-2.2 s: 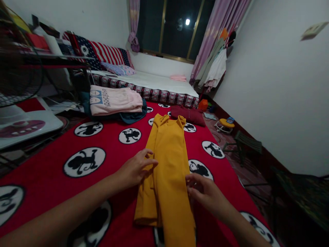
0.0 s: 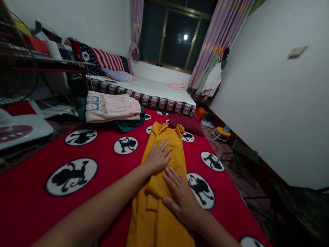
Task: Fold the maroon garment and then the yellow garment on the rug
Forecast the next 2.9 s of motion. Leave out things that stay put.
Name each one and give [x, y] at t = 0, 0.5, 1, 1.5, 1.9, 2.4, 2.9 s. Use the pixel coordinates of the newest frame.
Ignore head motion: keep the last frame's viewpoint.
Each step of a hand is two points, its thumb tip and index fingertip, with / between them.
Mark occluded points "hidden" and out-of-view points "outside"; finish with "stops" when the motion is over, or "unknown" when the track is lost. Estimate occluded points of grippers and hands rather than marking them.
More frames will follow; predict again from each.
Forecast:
yellow garment: [164, 178] [165, 174] [167, 169] [166, 168] [166, 168] [165, 167] [165, 171]
right hand: [164, 200]/[162, 175] [179, 144]/[176, 142] [180, 128]/[181, 124] [183, 128]/[181, 127] [177, 126]/[180, 127] [165, 127]/[165, 127] [154, 132]/[151, 129]

